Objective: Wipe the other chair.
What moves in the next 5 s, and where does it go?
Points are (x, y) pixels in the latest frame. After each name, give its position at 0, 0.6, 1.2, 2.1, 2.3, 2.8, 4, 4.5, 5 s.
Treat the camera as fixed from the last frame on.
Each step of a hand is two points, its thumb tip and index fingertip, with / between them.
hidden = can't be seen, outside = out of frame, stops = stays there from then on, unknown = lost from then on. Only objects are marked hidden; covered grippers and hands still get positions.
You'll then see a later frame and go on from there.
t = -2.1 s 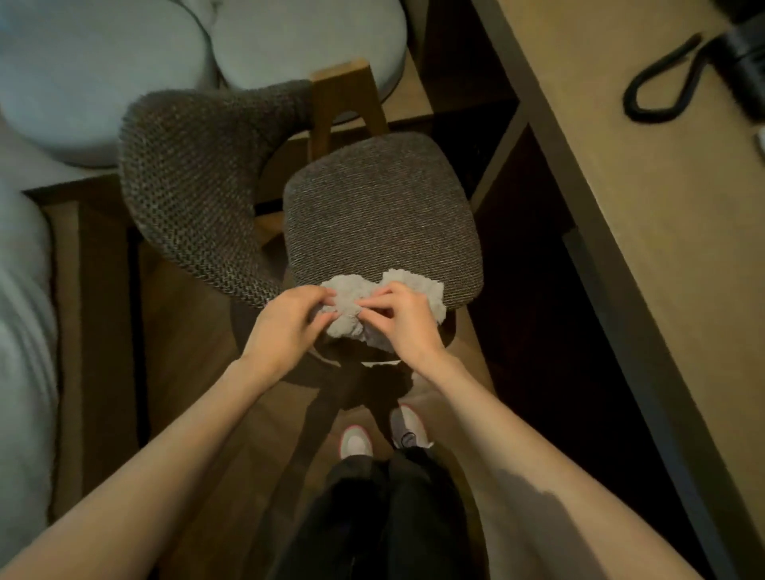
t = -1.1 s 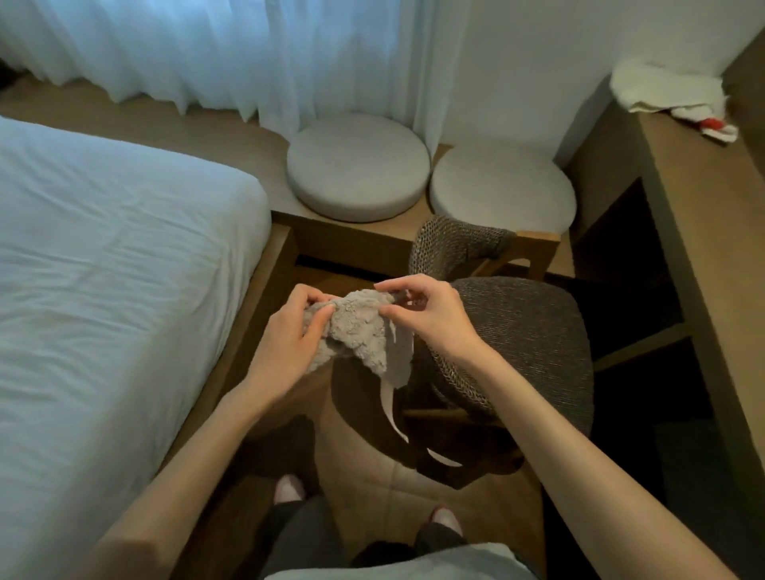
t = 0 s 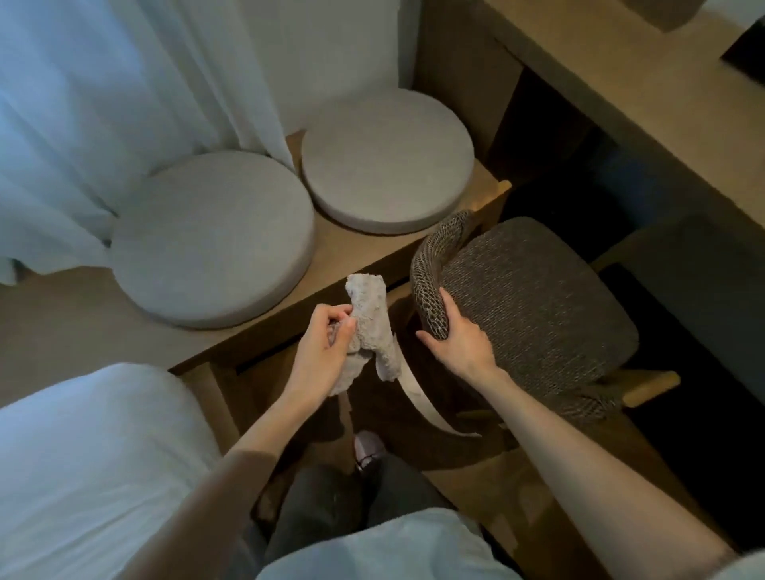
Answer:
gray textured cleaning cloth: (368, 325) (386, 318) (366, 368) (325, 429) (350, 410) (417, 364) (436, 363) (415, 332) (419, 335)
woven gray chair with wooden arms: (514, 311) (495, 315) (458, 338) stops
left hand: (352, 316)/(352, 317) (387, 300)/(386, 302) (374, 334)/(374, 333) (313, 401)/(324, 389) (339, 376)/(348, 372) (415, 327)/(403, 297) (427, 351)/(429, 346) (404, 321)/(407, 309) (413, 326)/(419, 318)
right hand: (419, 330)/(447, 285) (428, 315)/(456, 314) (405, 357)/(424, 338) (359, 457)/(366, 450) (389, 448)/(388, 445) (444, 381)/(463, 392) (438, 373)/(440, 376) (420, 349)/(429, 344) (420, 345)/(428, 338)

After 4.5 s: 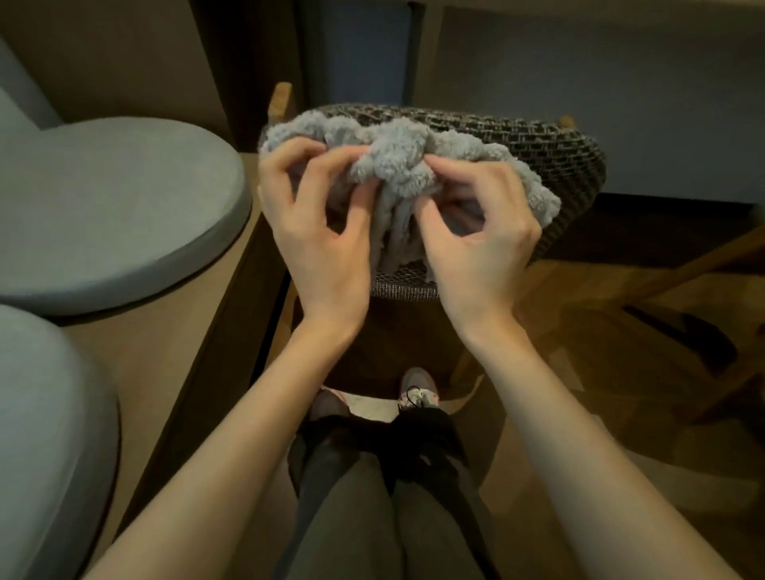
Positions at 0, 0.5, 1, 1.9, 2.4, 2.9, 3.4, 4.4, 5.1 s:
gray textured cleaning cloth: (399, 173) (377, 258) (359, 257) (339, 295) (255, 170) (291, 222) (310, 282) (484, 228) (515, 273)
left hand: (367, 175)/(353, 154) (358, 260)/(354, 243) (335, 260)/(329, 242) (325, 281)/(326, 269) (227, 182)/(217, 153) (273, 222)/(277, 203) (292, 275)/(294, 265) (456, 250)/(450, 231) (495, 282)/(488, 263)
right hand: (430, 193)/(437, 163) (393, 266)/(393, 245) (384, 268)/(386, 243) (347, 299)/(348, 277) (273, 200)/(275, 146) (291, 237)/(294, 206) (325, 296)/(325, 262) (504, 243)/(509, 214) (539, 279)/(552, 278)

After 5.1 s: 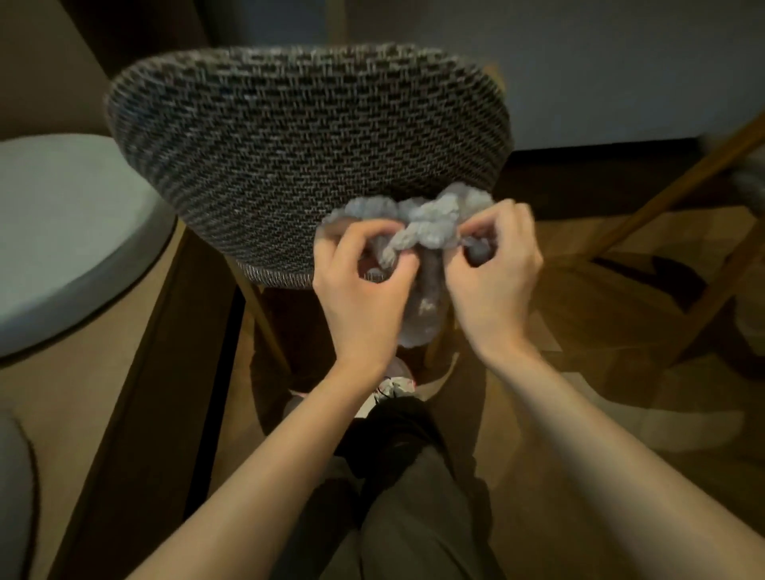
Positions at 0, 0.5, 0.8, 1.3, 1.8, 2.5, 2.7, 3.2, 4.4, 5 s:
gray textured cleaning cloth: (424, 237) (454, 178) (446, 234) (473, 247) (489, 176) (486, 305) (473, 365) outside outside outside
left hand: (402, 250)/(390, 230) (426, 198)/(427, 157) (430, 250)/(428, 220) (460, 276)/(468, 236) (491, 221)/(501, 177) (457, 304)/(473, 255) (443, 346)/(440, 331) outside/(190, 512) outside outside
right hand: (455, 240)/(466, 235) (464, 161)/(485, 137) (445, 226)/(463, 209) (489, 244)/(499, 233) (511, 184)/(512, 167) (528, 272)/(525, 253) (533, 319)/(535, 300) (356, 536)/(349, 422) outside outside

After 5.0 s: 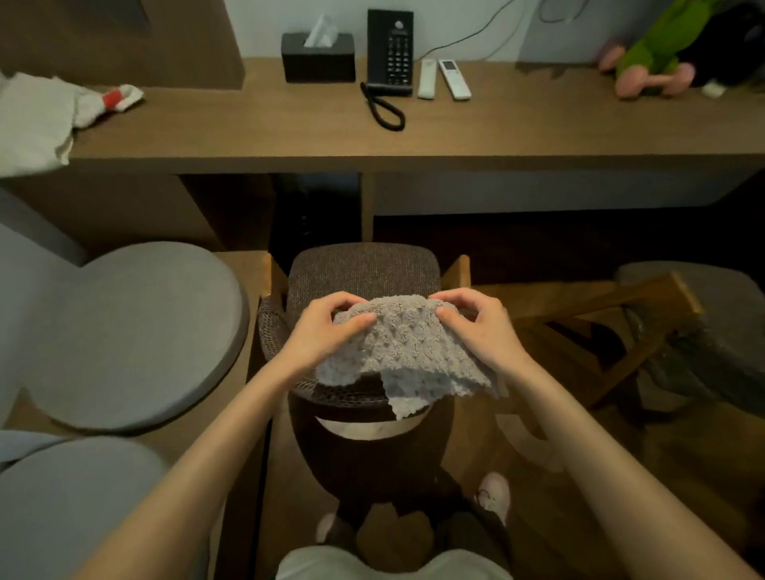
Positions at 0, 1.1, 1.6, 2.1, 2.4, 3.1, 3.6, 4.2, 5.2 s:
gray textured cleaning cloth: (403, 344) outside outside outside outside outside (756, 431) (675, 370) outside
woven gray chair with wooden arms: (693, 329) (693, 329) (693, 329) (722, 345) (723, 347) (664, 349) (595, 352) (564, 315) (556, 323)
left hand: (375, 317)/(375, 306) outside outside outside outside outside (751, 457)/(738, 428) (667, 388)/(658, 359) outside
right hand: (437, 305)/(428, 297) outside outside outside outside outside outside (706, 392)/(677, 354) outside

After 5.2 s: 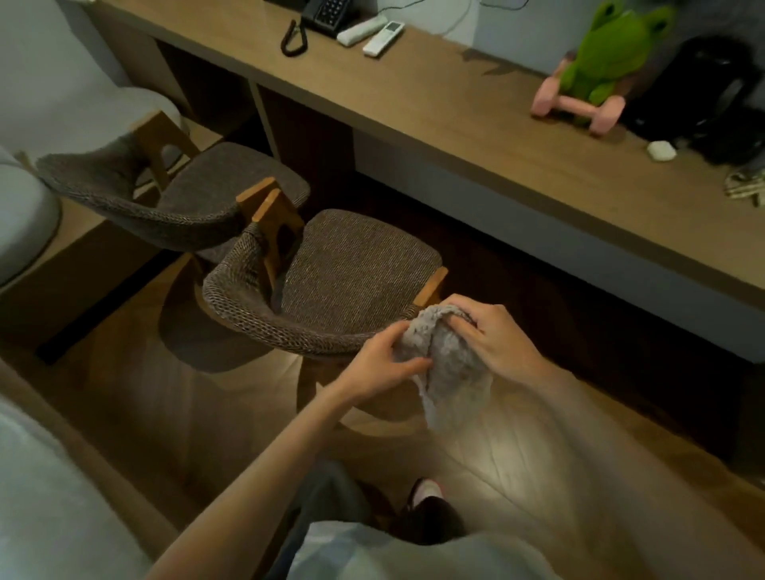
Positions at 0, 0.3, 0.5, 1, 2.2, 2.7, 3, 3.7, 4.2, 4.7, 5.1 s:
gray textured cleaning cloth: (447, 362) (467, 355) (422, 309) (372, 205) (357, 240) (359, 252) (355, 247) (339, 236) (382, 249) (384, 264) (299, 257)
left hand: (431, 363)/(428, 330) (424, 340)/(425, 322) (395, 292)/(398, 279) (339, 204)/(341, 199) (356, 268)/(340, 267) (351, 256)/(330, 253) (330, 246)/(328, 249) (330, 239)/(320, 237) (380, 252)/(372, 251) (370, 272)/(364, 268) (284, 262)/(275, 256)
right hand: (442, 315)/(428, 315) (479, 291)/(473, 297) (453, 258)/(451, 267) (392, 178)/(383, 187) (376, 240)/(357, 229) (356, 247)/(347, 234) (346, 234)/(345, 231) (336, 234)/(323, 223) (390, 246)/(384, 241) (385, 254)/(380, 253) (300, 245)/(290, 240)

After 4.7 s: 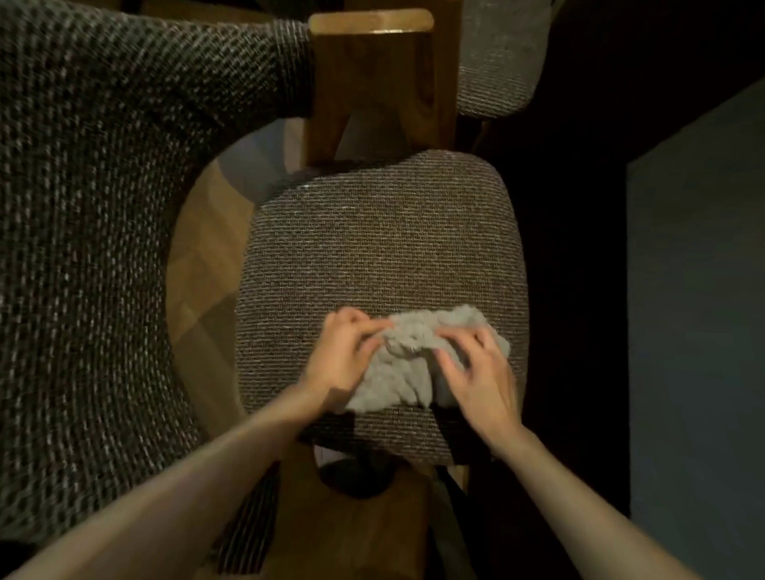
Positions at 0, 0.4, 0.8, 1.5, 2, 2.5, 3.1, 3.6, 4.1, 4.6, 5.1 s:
gray textured cleaning cloth: (412, 356) (343, 181) (346, 194) (345, 361) (299, 264) (289, 195) (294, 352) (454, 376) (462, 317) (315, 180) (335, 233)
left hand: (380, 334)/(388, 316) (313, 160)/(317, 134) (322, 191)/(329, 168) (325, 377)/(333, 372) (260, 277)/(270, 264) (249, 217)/(262, 192) (275, 385)/(269, 370) (457, 409)/(444, 391) (443, 338)/(445, 325) (287, 196)/(296, 186) (311, 269)/(322, 244)
right hand: (435, 349)/(434, 333) (367, 165)/(367, 140) (368, 203)/(354, 171) (354, 387)/(344, 365) (320, 269)/(305, 249) (306, 205)/(299, 186) (319, 351)/(290, 344) (496, 384)/(473, 362) (507, 335)/(489, 306) (352, 204)/(323, 169) (366, 260)/(329, 240)

